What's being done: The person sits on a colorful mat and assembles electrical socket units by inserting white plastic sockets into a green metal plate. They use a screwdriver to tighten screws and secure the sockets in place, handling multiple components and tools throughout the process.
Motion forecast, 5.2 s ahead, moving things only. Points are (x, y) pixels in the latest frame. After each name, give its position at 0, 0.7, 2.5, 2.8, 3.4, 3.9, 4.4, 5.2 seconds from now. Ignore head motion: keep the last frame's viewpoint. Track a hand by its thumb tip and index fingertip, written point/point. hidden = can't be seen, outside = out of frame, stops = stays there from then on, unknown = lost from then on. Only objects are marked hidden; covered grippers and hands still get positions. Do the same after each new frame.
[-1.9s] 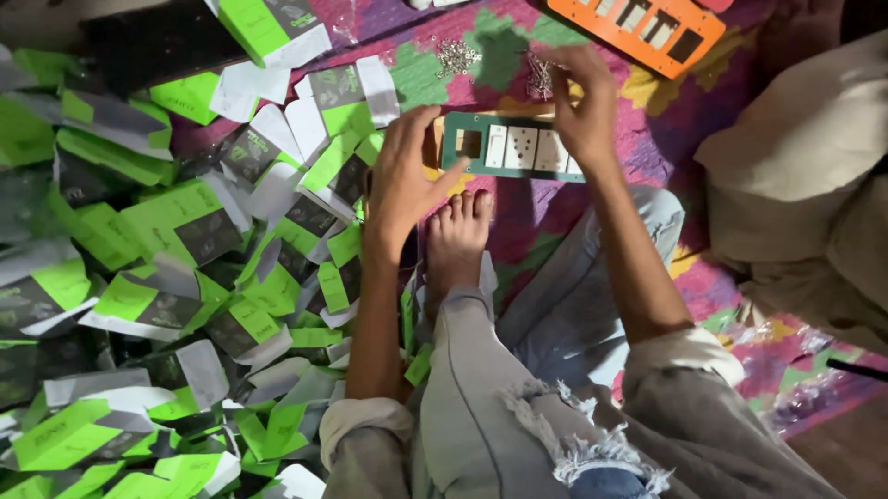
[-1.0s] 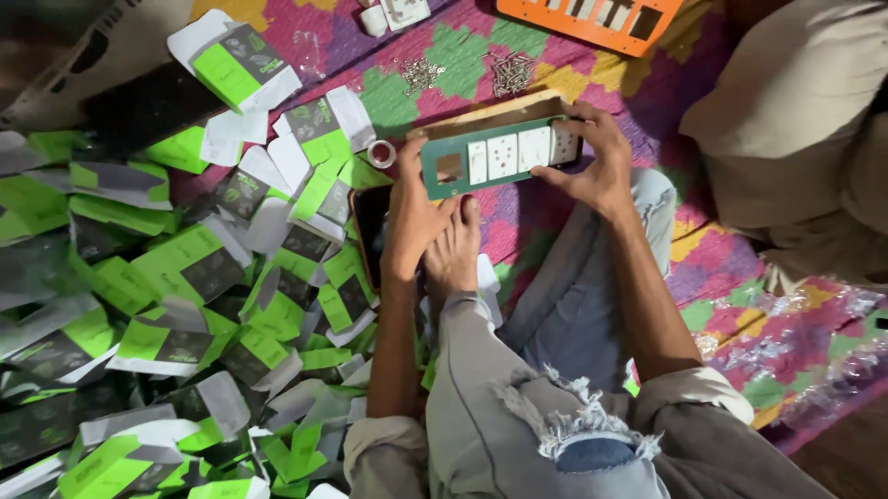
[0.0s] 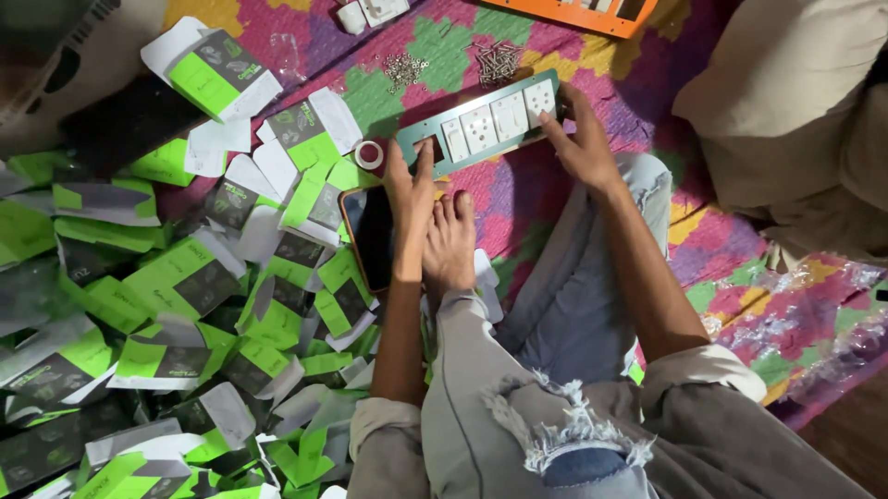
green socket plate: (480, 125) (496, 190) (448, 148) (449, 150) (444, 149) (446, 146) (450, 142) (452, 142)
white plastic socket: hidden hidden hidden (547, 64) (513, 129) (512, 129) (509, 130) (515, 127)
left hand: (428, 140)/(411, 123) (458, 129)/(470, 128) (456, 156)/(457, 83) (483, 170)/(474, 94) (480, 172)/(470, 96) (484, 171)/(475, 90) stops
right hand: (539, 117)/(557, 78) (498, 174)/(495, 142) unknown

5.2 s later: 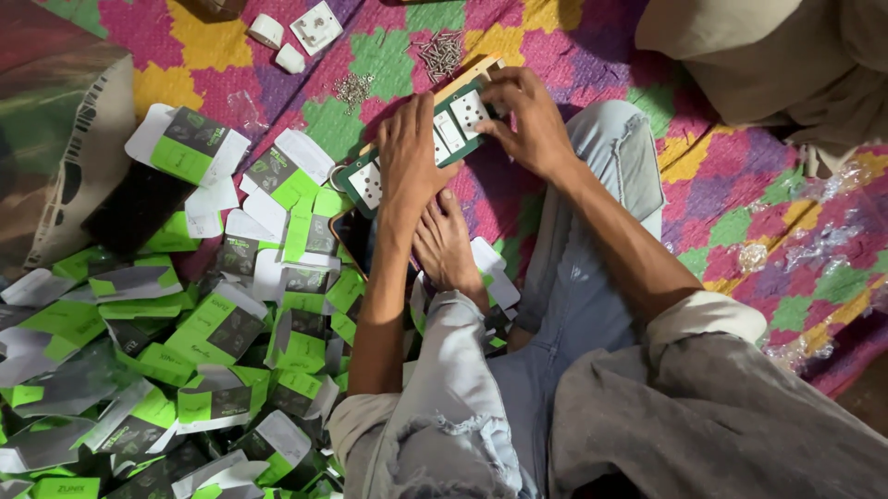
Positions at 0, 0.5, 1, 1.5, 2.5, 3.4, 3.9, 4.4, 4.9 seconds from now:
green socket plate: (418, 144) (416, 155) (435, 208) (450, 237) (506, 237) (459, 221) stops
white plastic socket: (470, 114) (471, 130) (476, 165) (504, 199) (552, 211) (504, 182) stops
phone in orange case: (352, 241) (352, 241) (352, 241) (352, 241) (323, 313) (334, 301) stops
small metal screw: hidden hidden hidden hidden hidden hidden (459, 65) (501, 123) (500, 141)
left hand: (461, 161)/(428, 87) (466, 169)/(446, 95) (480, 204)/(450, 153) (499, 241)/(486, 188) (545, 227)/(546, 186) (502, 222)/(484, 173) (509, 213)/(476, 169) (511, 205)/(486, 173) (513, 205)/(489, 172)
right hand: (475, 128)/(484, 99) (470, 130)/(473, 92) (477, 148)/(475, 127) (436, 147)/(429, 128) (310, 309)/(265, 279) (412, 57)/(404, 46) (450, 53)/(453, 45) (504, 129)/(507, 127) (499, 147)/(505, 136)

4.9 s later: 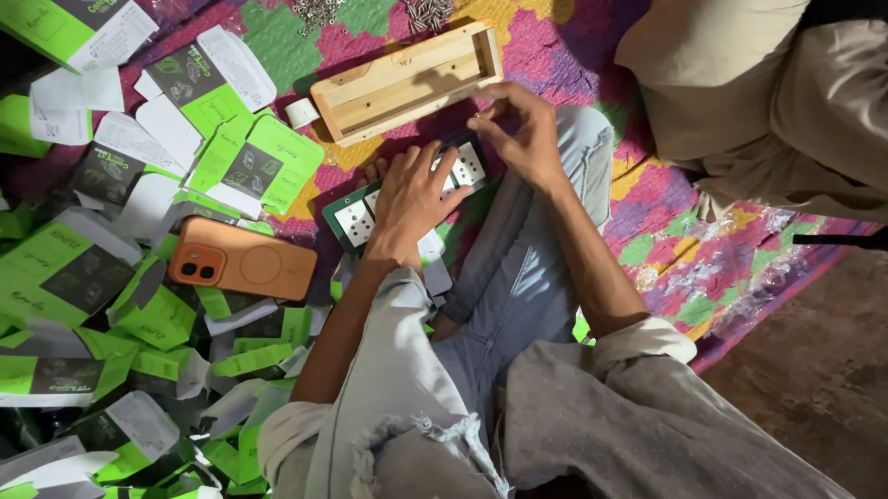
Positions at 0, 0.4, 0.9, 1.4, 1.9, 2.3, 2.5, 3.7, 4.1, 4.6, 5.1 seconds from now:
green socket plate: (407, 193) (408, 195) (410, 197) (409, 194) (410, 195) (409, 195) (409, 195) (393, 125) (261, 188) (281, 180) (314, 186)
white plastic socket: (466, 165) (465, 166) (467, 170) (468, 169) (466, 166) (466, 168) (466, 169) hidden (190, 134) (222, 121) (267, 120)
small metal screw: (475, 116) (466, 140) (461, 155) hidden hidden hidden hidden hidden hidden hidden hidden
left hand: (468, 189)/(452, 149) (468, 197)/(442, 139) (462, 199)/(445, 145) (460, 203)/(448, 145) (463, 198)/(443, 146) (461, 199)/(442, 145) (460, 202)/(444, 146) (413, 148)/(381, 101) (171, 178)/(208, 112) (196, 163)/(246, 98) (234, 159)/(289, 112)
right hand: (471, 123)/(480, 112) (487, 140)/(473, 130) (468, 157)/(465, 150) (468, 153)/(466, 143) (479, 139)/(481, 132) (469, 160)/(468, 153) (469, 160)/(468, 156) (465, 75)/(464, 69) outside outside (349, 112)/(344, 102)

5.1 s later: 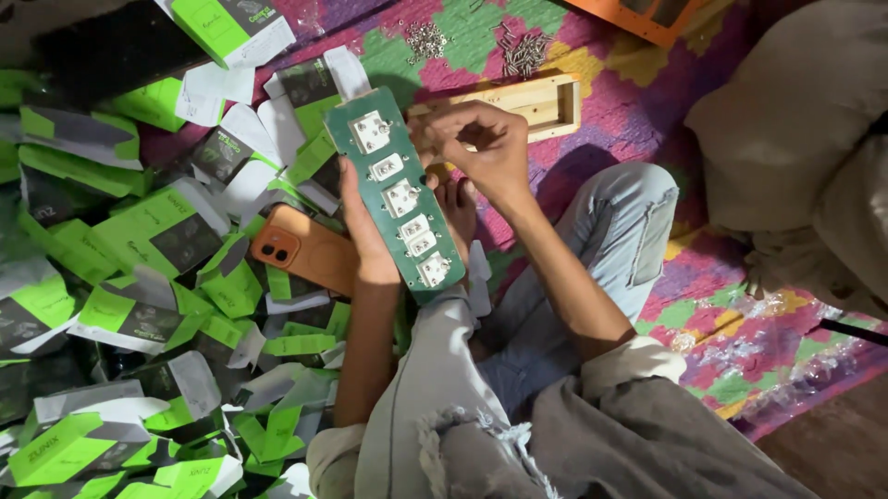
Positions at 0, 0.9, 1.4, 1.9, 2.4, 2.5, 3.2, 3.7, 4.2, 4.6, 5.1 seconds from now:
green socket plate: (397, 195) (408, 198) (411, 197) stops
white plastic socket: (370, 132) (392, 133) stops
small metal nut: (438, 147) (412, 128) (416, 127) (414, 126) (415, 128) (415, 128) (416, 130) (420, 132) (420, 133) hidden hidden
left hand: (337, 160)/(389, 127) (358, 161)/(421, 152) (359, 159)/(424, 153) (357, 159)/(425, 146) (355, 157)/(424, 144) (354, 158)/(422, 141) (355, 161)/(422, 142) (357, 166)/(433, 161) (354, 167)/(427, 154) (351, 166)/(425, 154) (349, 165)/(425, 147)
right hand: (442, 136)/(439, 126) (421, 135)/(417, 118) (424, 131)/(422, 118) (423, 135)/(423, 119) (426, 135)/(425, 120) (426, 134)/(423, 120) (424, 140)/(426, 123) (432, 140)/(432, 123) (430, 143)/(431, 126) (424, 165)/(426, 125) (430, 166)/(434, 135)

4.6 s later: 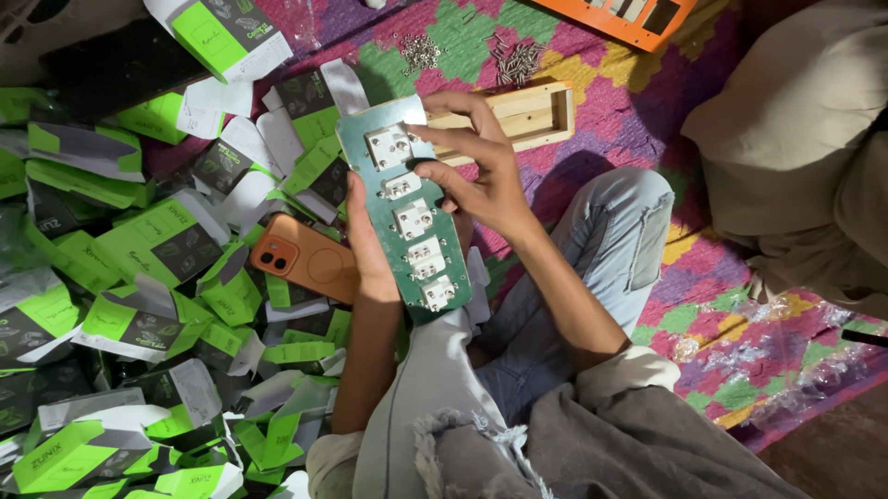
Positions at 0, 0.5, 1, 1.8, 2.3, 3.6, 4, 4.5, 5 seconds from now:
green socket plate: (408, 209) (408, 210) (407, 210) (408, 210) (408, 211) (413, 209) (430, 196) (424, 203) (425, 208)
white plastic socket: (390, 146) (390, 146) (389, 147) (388, 145) (389, 145) (371, 154) (398, 144) (394, 156) (402, 162)
left hand: (345, 175)/(419, 162) (343, 174)/(417, 155) (344, 174)/(422, 155) (343, 175)/(419, 155) (346, 174)/(422, 155) (404, 171)/(381, 158) (400, 165)/(384, 157) (398, 164)/(369, 146) (408, 169)/(383, 151)
right hand: (416, 173)/(417, 134) (422, 174)/(425, 143) (421, 178)/(427, 150) (423, 177)/(426, 139) (424, 176)/(424, 138) (457, 230)/(432, 181) (465, 216)/(448, 179) (461, 227)/(444, 193) (488, 164)/(489, 148)

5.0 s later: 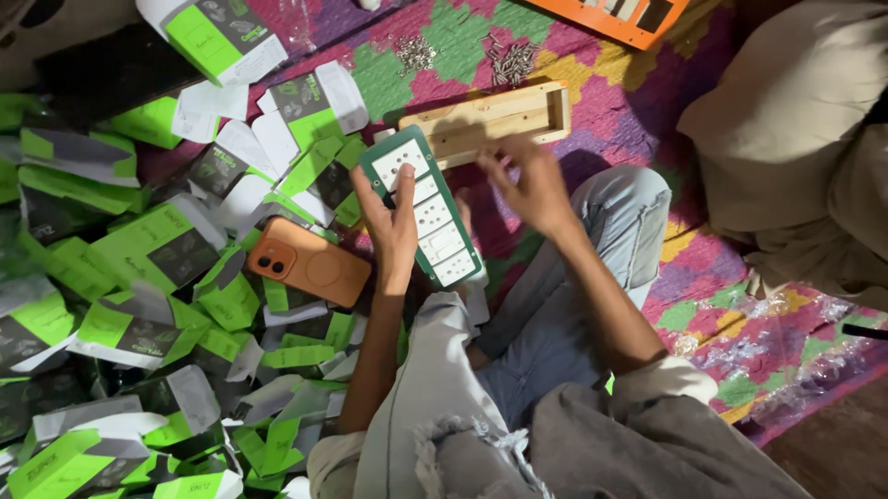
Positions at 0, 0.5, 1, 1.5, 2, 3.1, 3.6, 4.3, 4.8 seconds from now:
green socket plate: (423, 209) (425, 209) (426, 209) (427, 207) (428, 207) (429, 198) (411, 206) (400, 185) (421, 197)
white plastic socket: (400, 164) (407, 166) (409, 167) (412, 165) (414, 165) (422, 146) (388, 142) (384, 115) (417, 127)
small metal screw: hidden hidden (522, 64) (440, 160) (436, 165) (446, 168) hidden hidden hidden
left hand: (406, 171)/(380, 153) (414, 173)/(389, 158) (414, 173)/(392, 159) (418, 172)/(394, 158) (424, 172)/(401, 157) (467, 200)/(431, 148) (403, 182)/(380, 152) (358, 151)/(385, 115) (395, 165)/(392, 133)
right hand: (486, 164)/(486, 148) (510, 61)/(507, 46) (525, 68)/(525, 53) (453, 170)/(450, 156) (445, 169)/(442, 157) (453, 171)/(450, 166) (450, 111)/(448, 103) (427, 66)/(435, 59) (470, 120)/(476, 112)

